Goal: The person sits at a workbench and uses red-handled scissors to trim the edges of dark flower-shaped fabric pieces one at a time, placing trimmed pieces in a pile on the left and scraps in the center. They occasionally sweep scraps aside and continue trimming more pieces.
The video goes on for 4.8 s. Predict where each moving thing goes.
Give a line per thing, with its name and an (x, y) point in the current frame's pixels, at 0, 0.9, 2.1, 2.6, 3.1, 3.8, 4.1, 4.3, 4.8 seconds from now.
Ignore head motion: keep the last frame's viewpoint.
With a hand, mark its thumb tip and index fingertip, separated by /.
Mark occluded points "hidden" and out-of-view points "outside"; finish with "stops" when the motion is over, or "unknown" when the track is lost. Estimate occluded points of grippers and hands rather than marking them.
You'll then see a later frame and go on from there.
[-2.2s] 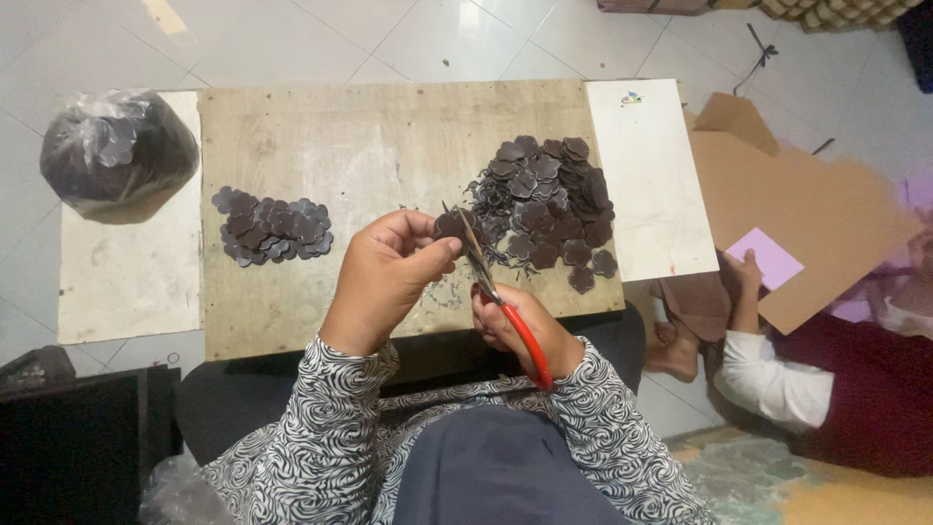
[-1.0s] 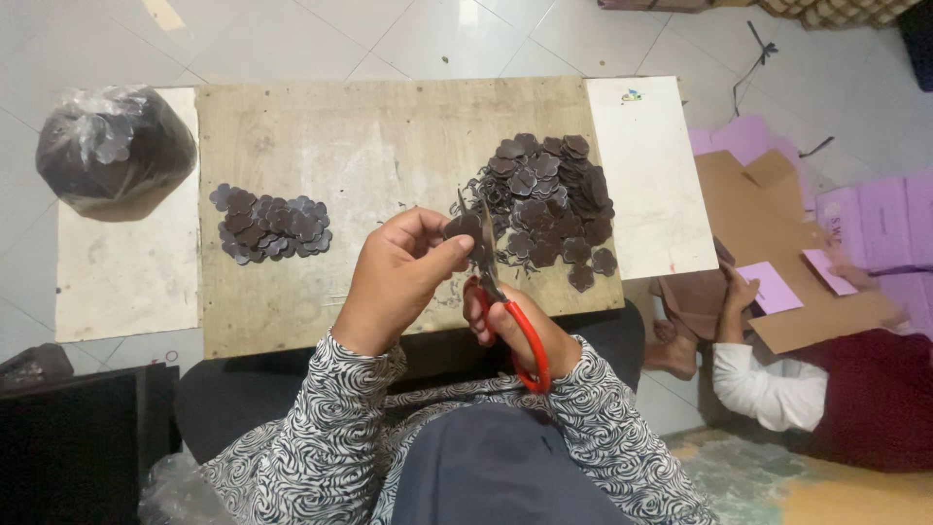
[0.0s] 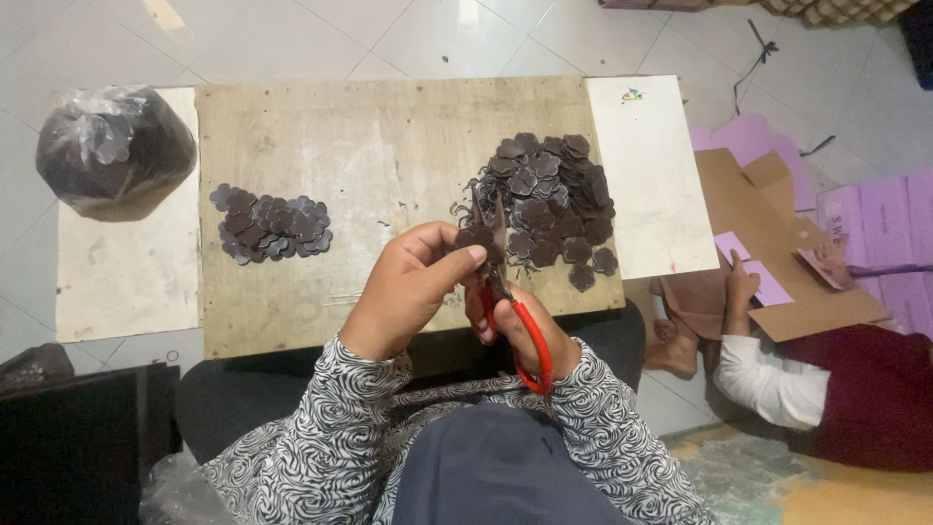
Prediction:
dark flower-shaped fabric piece: (478, 245) (481, 243) (469, 237) (462, 238) (458, 239) (449, 233) stops
left hand: (474, 250)/(477, 257) (475, 245)/(480, 246) (467, 229)/(470, 228) (462, 233)/(464, 238) (461, 235)/(462, 241) (455, 234)/(456, 237) (462, 237)/(457, 244) (461, 241)/(452, 254) (461, 240)/(454, 252)

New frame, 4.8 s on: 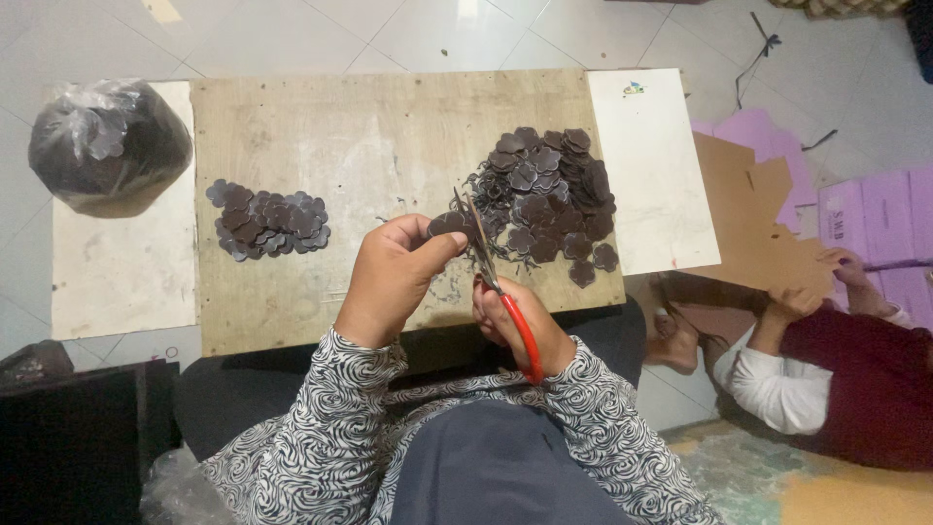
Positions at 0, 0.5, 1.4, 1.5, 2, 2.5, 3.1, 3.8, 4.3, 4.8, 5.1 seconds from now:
dark flower-shaped fabric piece: (449, 229) (447, 226) (451, 238) (451, 238) (447, 234) (447, 231) (454, 237) (459, 240) (462, 244) stops
left hand: (458, 236)/(452, 248) (452, 232)/(450, 245) (454, 248)/(452, 256) (455, 248)/(453, 254) (452, 243)/(452, 248) (452, 240)/(452, 246) (457, 248)/(458, 249) (464, 251)/(464, 254) stops
right hand: (489, 293)/(486, 316) (488, 296)/(482, 314) (485, 306)/(473, 322) (486, 306)/(476, 322) (488, 306)/(483, 324) (486, 303)/(485, 322) (485, 304)/(477, 324) (490, 308)/(477, 324) (488, 313)/(468, 323) (501, 313)/(474, 327) (502, 310)/(481, 327)

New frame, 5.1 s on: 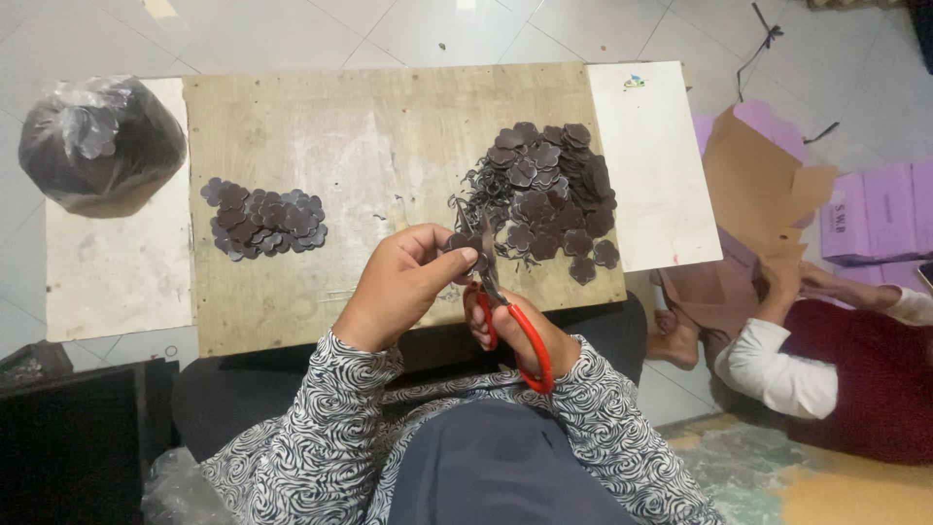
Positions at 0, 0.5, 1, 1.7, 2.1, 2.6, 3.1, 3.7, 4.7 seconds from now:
dark flower-shaped fabric piece: (465, 248) (475, 248) (481, 247) (489, 244) (478, 244) (464, 242) (454, 239) (446, 228) (456, 230)
left hand: (467, 253)/(467, 258) (472, 256)/(473, 254) (475, 248)/(478, 248) (482, 248)/(479, 247) (468, 244)/(468, 243) (458, 240)/(457, 240) (452, 233)/(452, 236) (450, 233)/(457, 229) (461, 238)/(455, 223)
right hand: (502, 309)/(481, 326) (505, 307)/(475, 320) (506, 305)/(473, 317) (503, 290)/(487, 309) (499, 293)/(489, 316) (496, 296)/(490, 320) (490, 297)/(486, 320) stops

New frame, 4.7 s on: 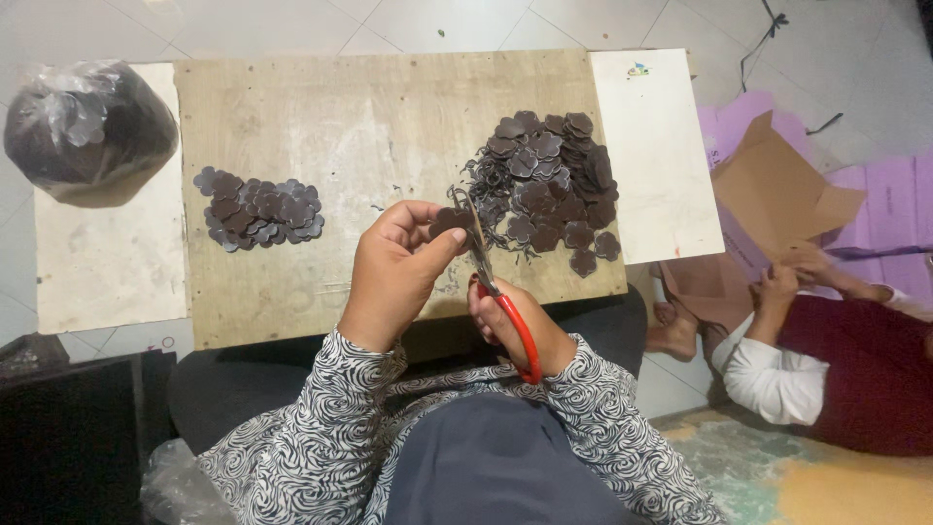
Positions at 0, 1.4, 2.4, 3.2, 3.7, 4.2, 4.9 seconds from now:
dark flower-shaped fabric piece: (452, 226) (446, 225) (451, 234) (455, 239) (468, 244) stops
left hand: (457, 234)/(452, 218) (448, 234)/(426, 203) (451, 244)/(431, 216) (454, 244)/(442, 229) (463, 252)/(453, 234) (465, 247)/(465, 244) (465, 245)/(467, 247)
right hand: (485, 301)/(475, 315) (481, 301)/(477, 317) (483, 302)/(479, 322) (484, 309)/(476, 321) (498, 312)/(474, 326) (504, 311)/(474, 326) (506, 310)/(470, 320)

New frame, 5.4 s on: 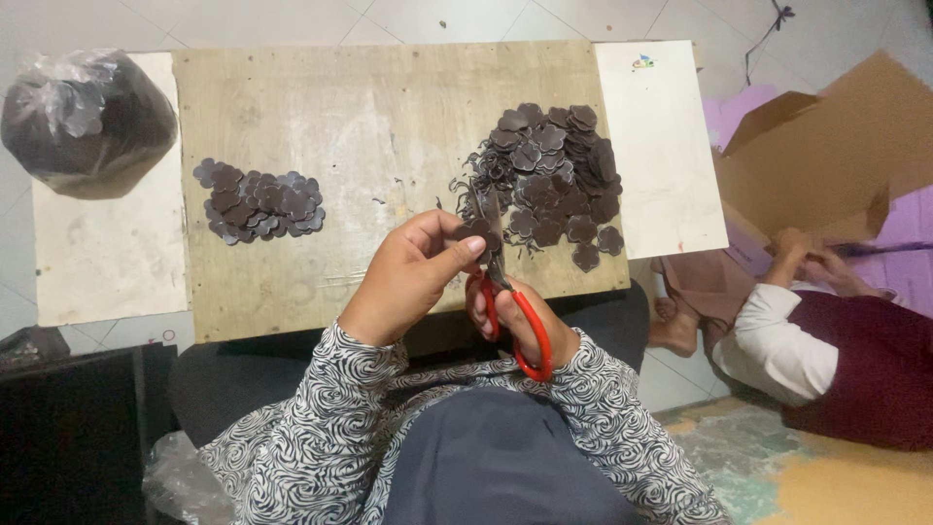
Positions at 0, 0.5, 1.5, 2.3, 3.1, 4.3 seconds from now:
dark flower-shaped fabric piece: (478, 238) (476, 234) (458, 226) (450, 227) (455, 225) (456, 219)
left hand: (475, 242)/(475, 241) (477, 239)/(472, 241) (452, 229)/(456, 226) (454, 226)/(455, 239) (459, 225)/(461, 238) (460, 228)/(463, 240)
right hand: (506, 294)/(481, 313) (492, 287)/(476, 298) (487, 282)/(484, 306) (487, 295)/(475, 308) (490, 287)/(482, 309) (494, 286)/(483, 311)

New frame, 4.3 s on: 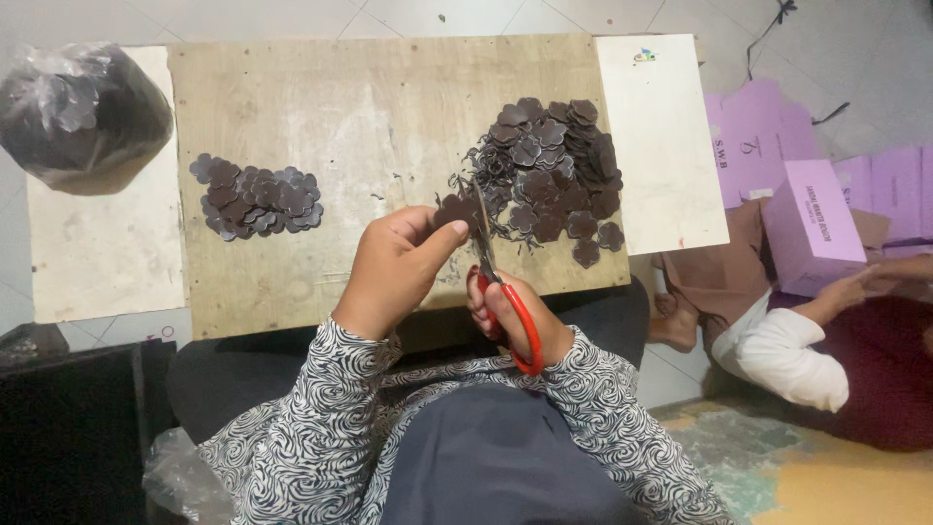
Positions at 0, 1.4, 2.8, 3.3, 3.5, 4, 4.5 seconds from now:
red-handled scissors: (491, 273) (492, 275) (495, 273) (476, 277) (470, 276) (475, 280) (477, 280)
left hand: (459, 227)/(462, 239) (454, 225)/(454, 245) (460, 227)/(459, 231) (444, 234)/(441, 231) (437, 231)/(437, 228) (448, 238)/(445, 235) (449, 234)/(449, 234)
right hand: (494, 285)/(482, 310) (492, 289)/(487, 312) (489, 291)/(484, 307) (473, 296)/(463, 307) (466, 292)/(461, 309) (475, 300)/(461, 306) (474, 297)/(464, 308)

